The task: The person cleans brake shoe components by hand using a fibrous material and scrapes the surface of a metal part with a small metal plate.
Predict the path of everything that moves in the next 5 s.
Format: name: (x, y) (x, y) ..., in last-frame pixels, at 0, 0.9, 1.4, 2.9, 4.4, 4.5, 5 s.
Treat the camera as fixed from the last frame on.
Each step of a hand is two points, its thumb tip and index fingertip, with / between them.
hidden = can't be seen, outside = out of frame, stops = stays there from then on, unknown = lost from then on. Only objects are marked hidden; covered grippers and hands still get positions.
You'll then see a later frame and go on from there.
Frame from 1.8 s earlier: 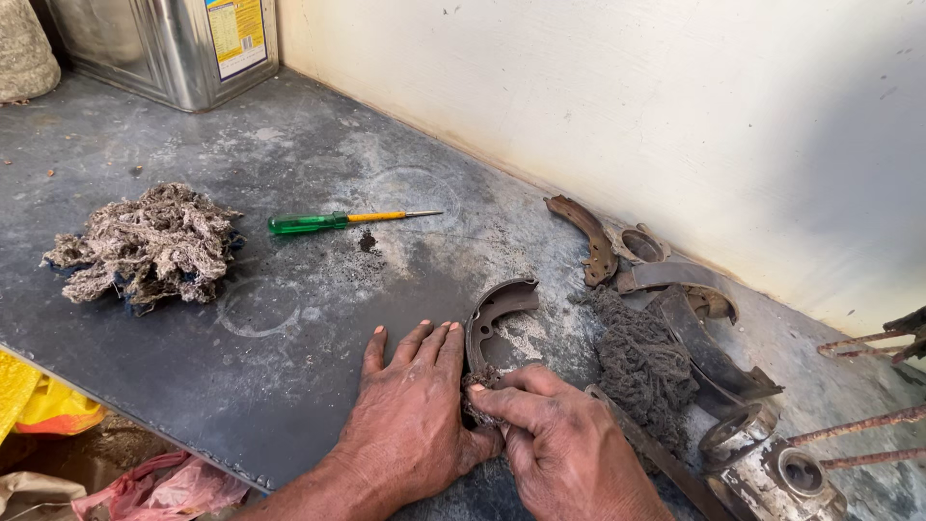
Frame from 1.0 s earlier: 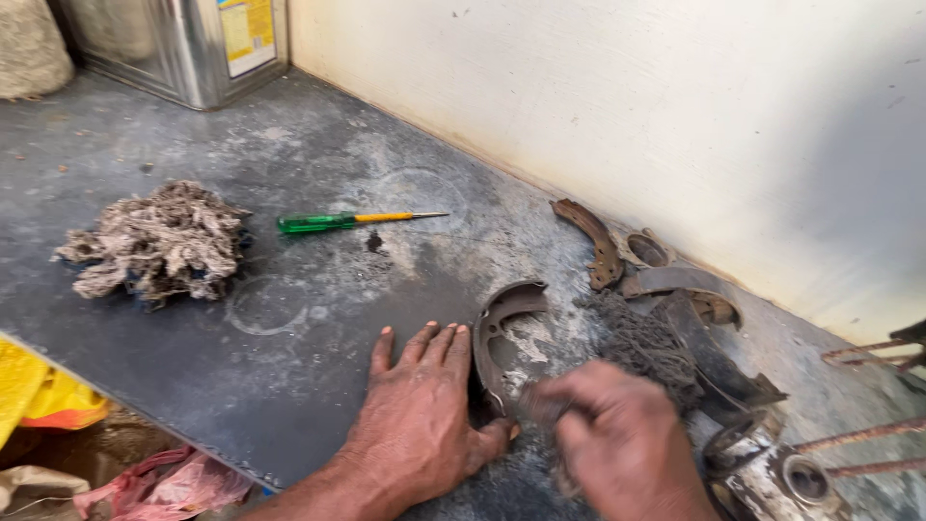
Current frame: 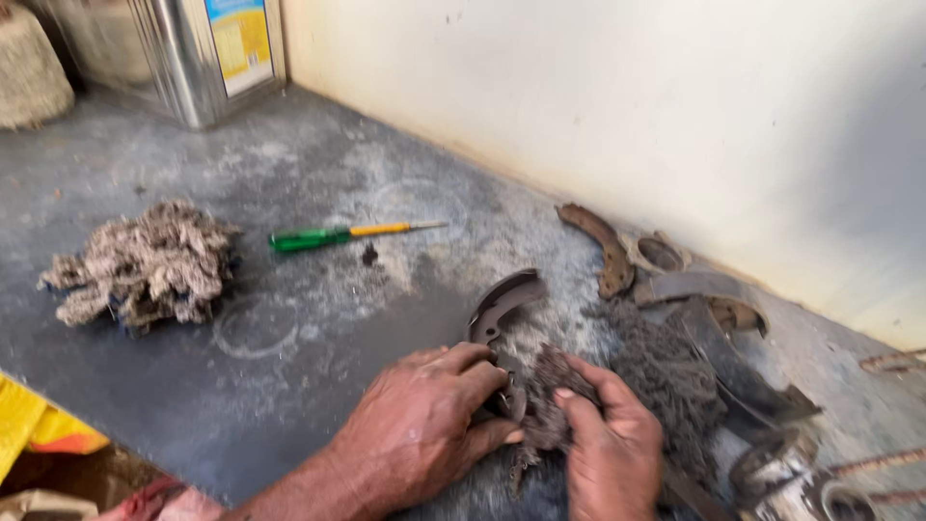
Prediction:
dark curved brake shoe: (486, 330) (506, 328) (479, 357) (458, 361) (472, 365) (477, 366) (479, 374)
small brown wad of cotton waste: (547, 401) (457, 367) (459, 385) (516, 396) (579, 337) (578, 320) (514, 309)
left hand: (514, 434)/(489, 390) (435, 361)/(456, 355) (422, 317)/(446, 343) (419, 254)/(441, 283) (485, 302)/(498, 297) stops
right hand: (567, 395)/(567, 362) (473, 407)/(469, 355) (481, 395)/(472, 353) (545, 419)/(512, 379) (587, 346)/(586, 316) (570, 323)/(579, 298) (505, 343)/(508, 300)

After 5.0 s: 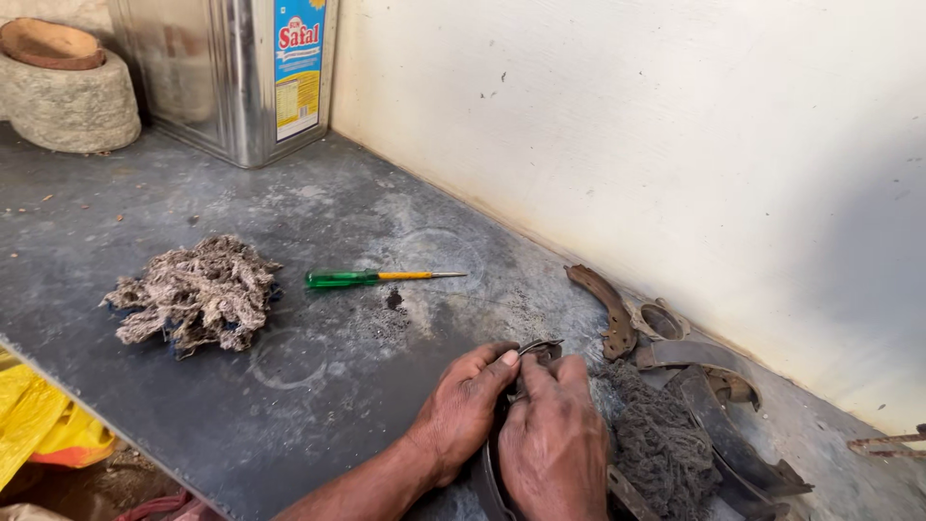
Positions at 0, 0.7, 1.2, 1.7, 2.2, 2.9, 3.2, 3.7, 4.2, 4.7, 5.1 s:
dark curved brake shoe: (495, 423) (489, 408) (493, 382) (490, 412) (498, 397) (492, 437) (490, 427) (502, 441) (498, 433) (493, 425) (482, 398)
small brown wad of cotton waste: (532, 365) (582, 452) (490, 439) (572, 465) (510, 471) (527, 386) (584, 436) (574, 337) (593, 408) (539, 362) (521, 389)
left hand: (509, 356)/(517, 349) (502, 343)/(522, 347) (499, 343)/(525, 354) (495, 342)/(520, 356) (497, 337)/(524, 352) (510, 350)/(526, 358) (513, 353)/(533, 363) (517, 357)/(527, 348) (512, 351)/(517, 356) (503, 350)/(514, 346) (476, 326)/(506, 334)
right hand: (524, 396)/(527, 355) (594, 456)/(571, 437) (518, 477)/(478, 425) (603, 459)/(573, 442) (554, 471)/(536, 453) (541, 359)/(531, 380) (595, 398)/(590, 418) (542, 349)/(574, 375) (614, 370)/(602, 375) (524, 362)/(535, 396) (548, 355)/(521, 370)

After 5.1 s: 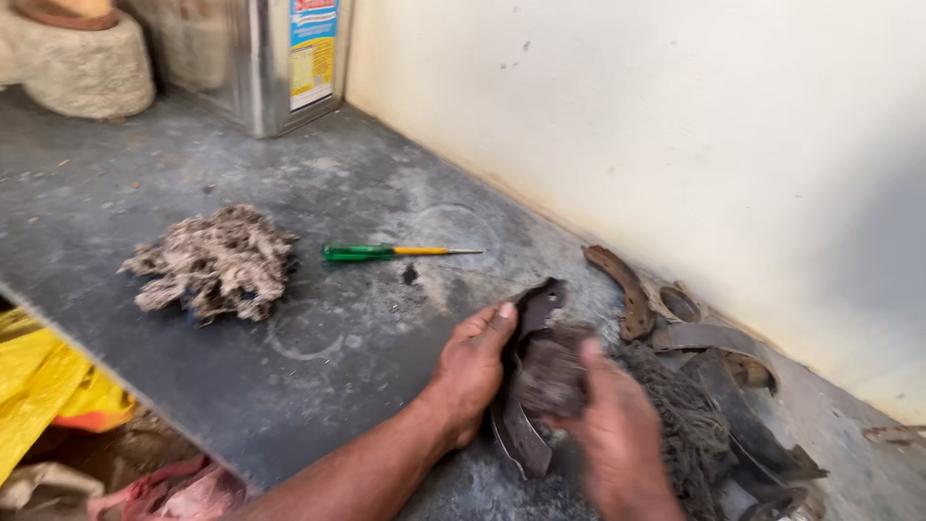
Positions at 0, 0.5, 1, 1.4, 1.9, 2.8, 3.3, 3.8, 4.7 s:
dark curved brake shoe: (511, 379) (510, 368) (510, 378) (514, 361) (512, 360) (525, 365) (541, 386) (535, 367) (547, 370)
small brown wad of cotton waste: (551, 372) (533, 351) (580, 385) (517, 421) (522, 410) (650, 386) (571, 300) (529, 403) (539, 391)
left hand: (509, 306)/(536, 316) (516, 313)/(538, 316) (518, 306)/(539, 303) (516, 306)/(541, 306) (517, 303)/(535, 300) (530, 314)/(550, 311) (499, 291)/(556, 335) (474, 284)/(561, 337) (494, 290)/(553, 358)
right hand: (582, 339)/(551, 353) (523, 367)/(534, 366) (574, 372)/(575, 387) (514, 436)/(528, 445) (530, 429)/(534, 402) (658, 391)/(654, 353) (568, 305)/(555, 309) (519, 463)/(512, 429) (506, 453)/(529, 404)

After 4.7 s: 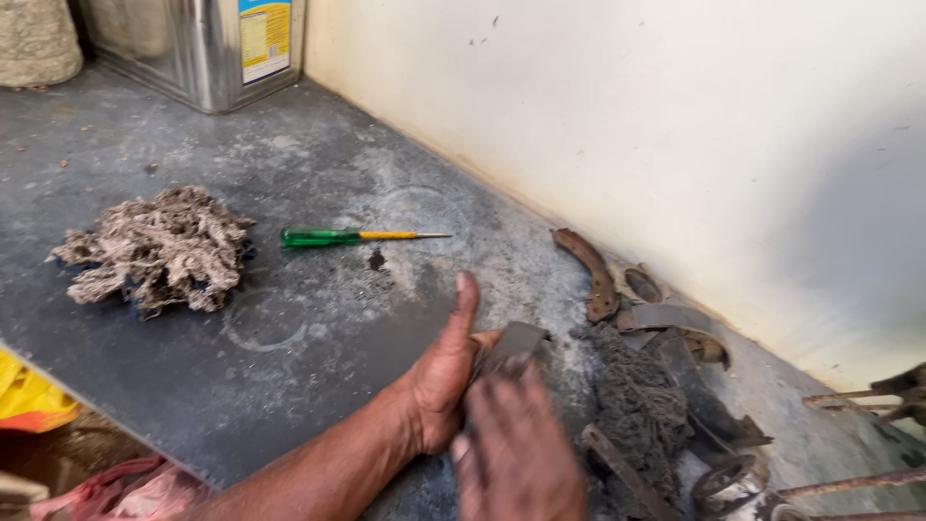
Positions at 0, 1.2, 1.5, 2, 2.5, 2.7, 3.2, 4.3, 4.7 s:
dark curved brake shoe: (506, 359) (539, 373) (547, 378) (566, 353) (542, 365) (549, 377) (538, 366) (527, 331) (529, 337)
small brown wad of cotton waste: (499, 379) (601, 316) (607, 323) (636, 362) (608, 390) (611, 389) (616, 397) (506, 414) (506, 414)
flat metal strip with slotted round end: (631, 478) (631, 478) (631, 478) (631, 478) hidden hidden hidden (631, 447) (631, 446)
left hand: (452, 281)/(513, 346) (552, 378)/(558, 394) (556, 386)/(567, 392) (569, 392)/(573, 329) (543, 394)/(536, 338) (545, 397)/(546, 350) (543, 388)/(535, 335) (534, 353)/(507, 312) (530, 360)/(511, 319)
right hand: (467, 443)/(489, 392) (619, 331)/(613, 314) (635, 316)/(607, 317) (642, 364)/(641, 354) (595, 384)/(587, 366) (604, 369)/(586, 365) (589, 388)/(586, 371) (593, 453)/(614, 420) (596, 449)/(602, 428)

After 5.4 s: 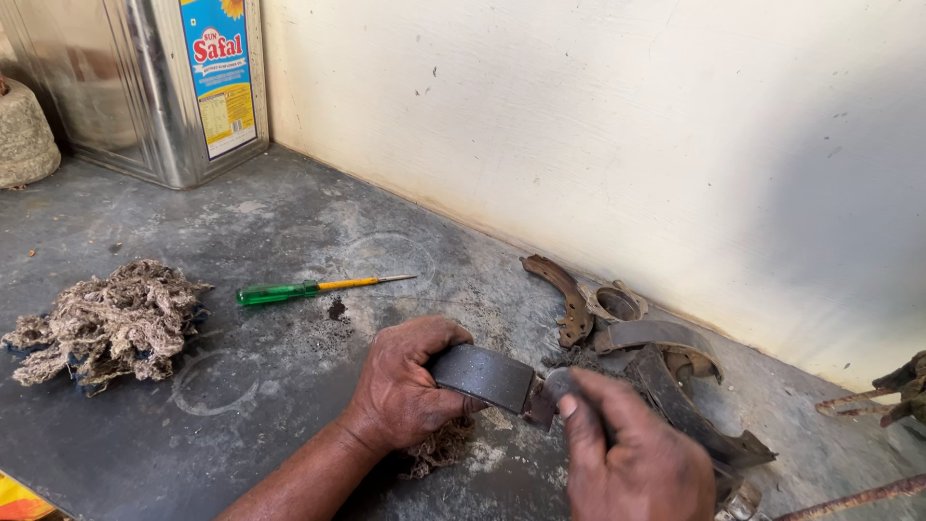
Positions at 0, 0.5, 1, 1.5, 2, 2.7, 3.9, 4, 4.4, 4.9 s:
dark curved brake shoe: (480, 375) (480, 362) (483, 353) (484, 370) (478, 363) (479, 362) (491, 380) (491, 380) stops
flat metal strip with slotted round end: (582, 408) (591, 407) (610, 423) (595, 423) (604, 409) (601, 410) (592, 414) (597, 411) (584, 418) (583, 417)
left hand: (482, 399)/(464, 351) (481, 385)/(464, 342) (493, 371)/(463, 344) (499, 389)/(468, 355) (498, 389)/(474, 352) (497, 388)/(473, 350) (493, 395)/(472, 352) stops
right hand: (572, 414)/(575, 394) (579, 413)/(587, 390) (587, 402)/(602, 380) (571, 411)/(571, 393) (583, 396)/(586, 370) (589, 401)/(594, 378) (567, 401)/(571, 382) (581, 408)/(584, 391) (562, 408)/(562, 390) (566, 409)/(566, 393)

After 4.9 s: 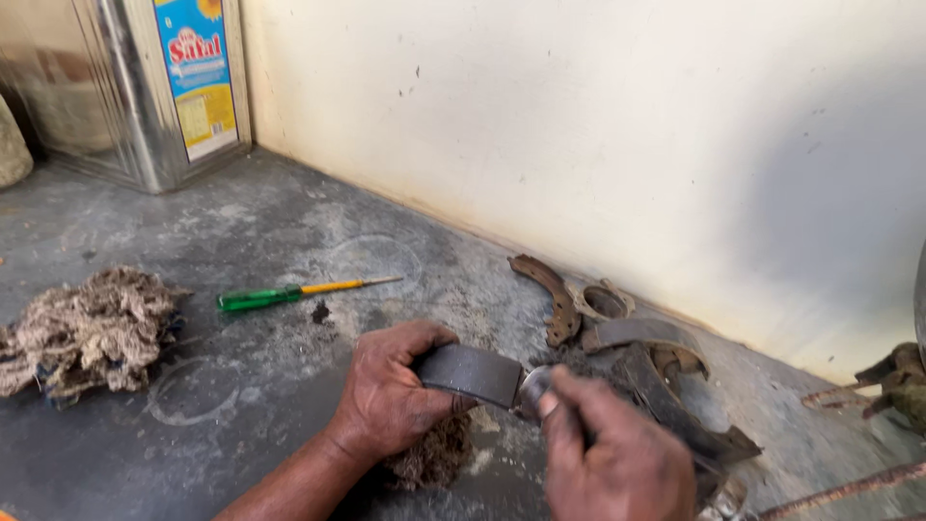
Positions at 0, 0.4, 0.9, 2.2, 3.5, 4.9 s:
right hand: (553, 406)/(553, 390) (546, 408)/(551, 381) (550, 411)/(555, 388) (561, 397)/(567, 375) (544, 403)/(551, 375) (552, 402)/(560, 376)

